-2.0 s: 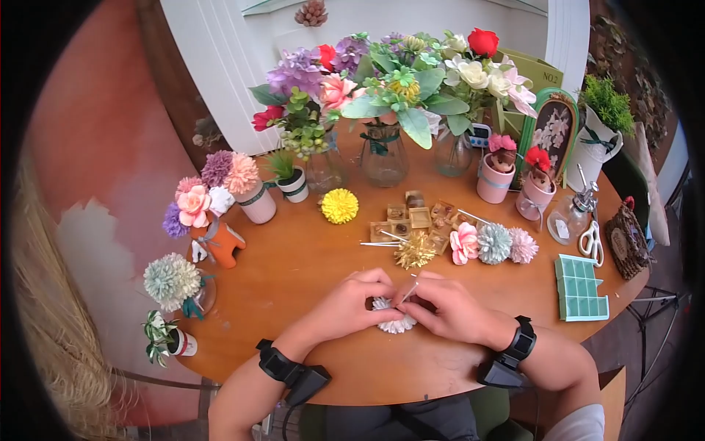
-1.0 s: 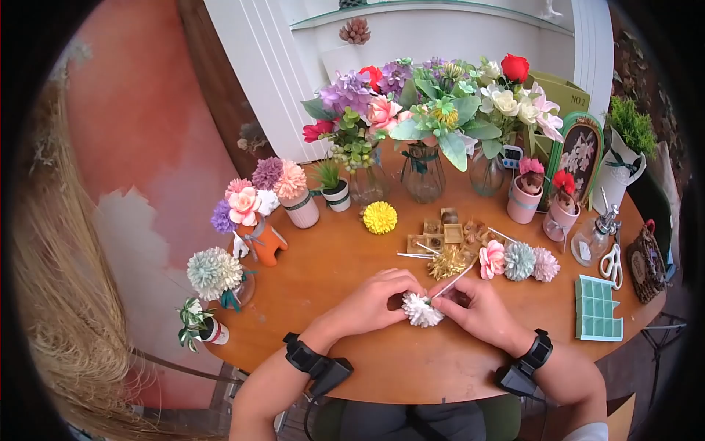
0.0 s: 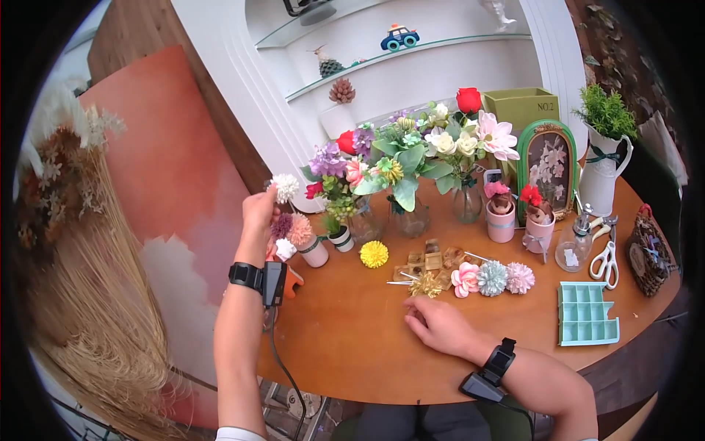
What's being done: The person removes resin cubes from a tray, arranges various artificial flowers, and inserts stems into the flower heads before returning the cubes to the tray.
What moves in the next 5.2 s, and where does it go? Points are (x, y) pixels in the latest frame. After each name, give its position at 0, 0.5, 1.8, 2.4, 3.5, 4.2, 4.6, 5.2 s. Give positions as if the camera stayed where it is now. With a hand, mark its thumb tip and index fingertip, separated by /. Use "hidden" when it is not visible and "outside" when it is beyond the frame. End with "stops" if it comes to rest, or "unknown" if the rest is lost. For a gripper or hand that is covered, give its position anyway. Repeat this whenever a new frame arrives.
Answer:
white pompom flower: (284, 187) (286, 189) (289, 192) (291, 193) (298, 221) stops
golden spiky flower: (425, 286) (425, 286) (425, 286) (425, 286) (425, 286) (405, 292) (380, 278) (366, 274)
left hand: (274, 182)/(278, 199) (275, 183)/(280, 201) (281, 190)/(276, 201) (283, 190)/(280, 201) (388, 282)/(388, 272) (392, 299)/(391, 292) (368, 285)/(363, 272) (373, 280)/(370, 272)
right hand: (409, 319)/(409, 306) (410, 320)/(408, 307) (410, 322)/(408, 309) (410, 324)/(409, 312) (426, 312)/(430, 306) (427, 311)/(431, 304) (433, 310)/(439, 306) (425, 312)/(422, 307)

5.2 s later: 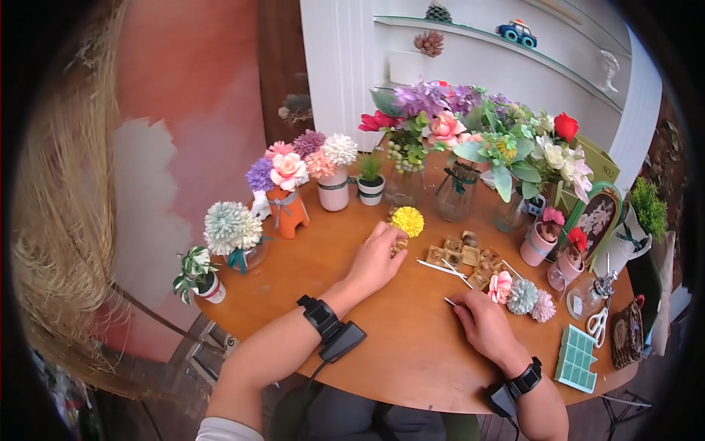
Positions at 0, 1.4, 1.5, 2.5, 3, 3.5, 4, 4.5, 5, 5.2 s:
golden spiky flower: (399, 243) (429, 290) (428, 288) (438, 317) (438, 317) (442, 296) (257, 125) (261, 133) (276, 151) (276, 151)
white stem stick: (451, 302) (468, 297) (469, 305) (467, 295) (464, 295) (468, 269) (271, 145) (269, 153) hidden hidden
left hand: (406, 252)/(406, 242) (438, 286)/(439, 280) (433, 274)/(433, 268) (440, 325)/(450, 307) (440, 326)/(449, 309) (442, 311)/(449, 288) (244, 110)/(258, 134) (252, 116)/(252, 146) (266, 126)/(249, 129) (383, 227)/(379, 218)
right hand: (459, 310)/(457, 303) (469, 300)/(466, 283) (468, 302)/(465, 287) (462, 304)/(468, 296) (457, 309)/(462, 303) (466, 289)/(464, 285) (462, 295)/(461, 291) (463, 297)/(464, 292) (462, 298)/(464, 293) (473, 296)/(479, 288)

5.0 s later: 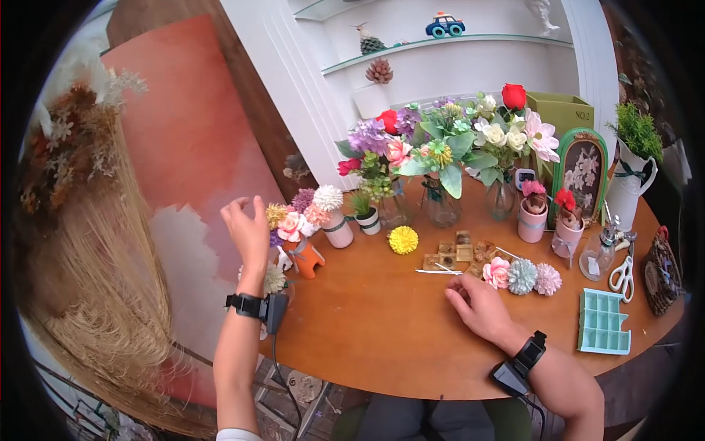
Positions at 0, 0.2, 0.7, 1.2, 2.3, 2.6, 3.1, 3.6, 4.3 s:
pink rose head: (496, 272) (496, 272) (491, 276) (436, 301) (430, 314) stops
white stem stick: (445, 268) (445, 268) (445, 268) (445, 268) (442, 271) (441, 273) (453, 286) (448, 293) (444, 298)
left hand: (261, 200)/(250, 205) (355, 252)/(355, 246) (427, 297)/(431, 301) (425, 295)/(428, 287) (428, 317)/(433, 307) stops
right hand: (449, 293)/(454, 288) (462, 288)/(465, 280) (492, 283)/(493, 264) (444, 306)/(444, 295) (458, 291)/(452, 278) (457, 287)/(451, 263) (448, 291)/(449, 289) (446, 296)/(446, 292) (440, 303)/(440, 300)

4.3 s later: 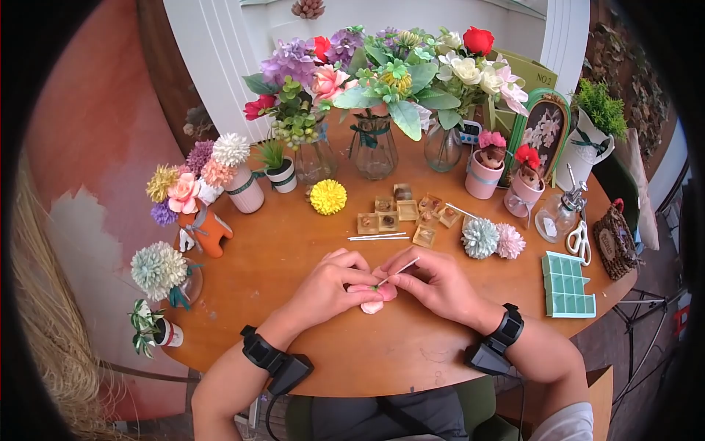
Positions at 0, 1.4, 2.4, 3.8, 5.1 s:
pink rose head: (373, 294) (321, 237) (203, 123) (210, 140) (210, 140)
pale blue pompom flower: (479, 237) (479, 237) (479, 237) (466, 229) (386, 267)
left hand: (376, 298)/(380, 285) (312, 237)/(313, 220) (203, 112)/(194, 137) (383, 277)/(389, 281) (377, 274)/(378, 246)
right hand: (393, 279)/(392, 276) (403, 244)/(397, 252) (397, 254)/(396, 262) (473, 244)/(471, 217) (399, 282)/(392, 264)

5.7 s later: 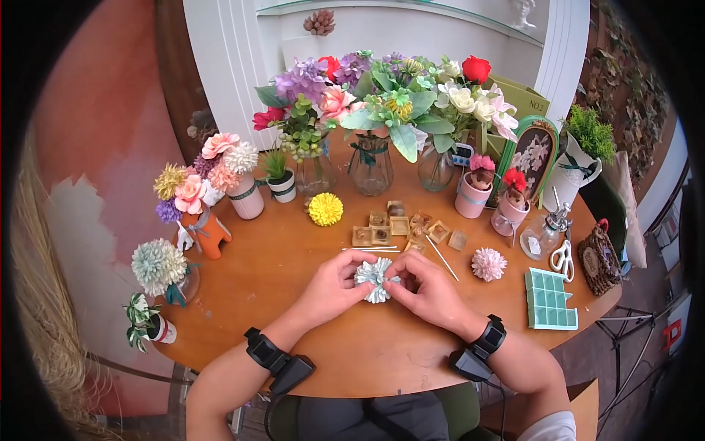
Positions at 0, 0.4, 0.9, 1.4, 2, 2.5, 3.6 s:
pale blue pompom flower: (376, 280) (378, 282) (378, 285) (377, 290) stops
left hand: (373, 286)/(375, 260) (366, 281)/(376, 262) (368, 285)/(377, 266) (378, 294)/(377, 279) (378, 301)/(372, 289) (373, 301)/(366, 289) (370, 298)/(370, 292)
right hand: (388, 286)/(392, 278) (391, 288)/(392, 281) (389, 290)/(392, 284) (389, 293)/(391, 285) (381, 302)/(382, 291) stops

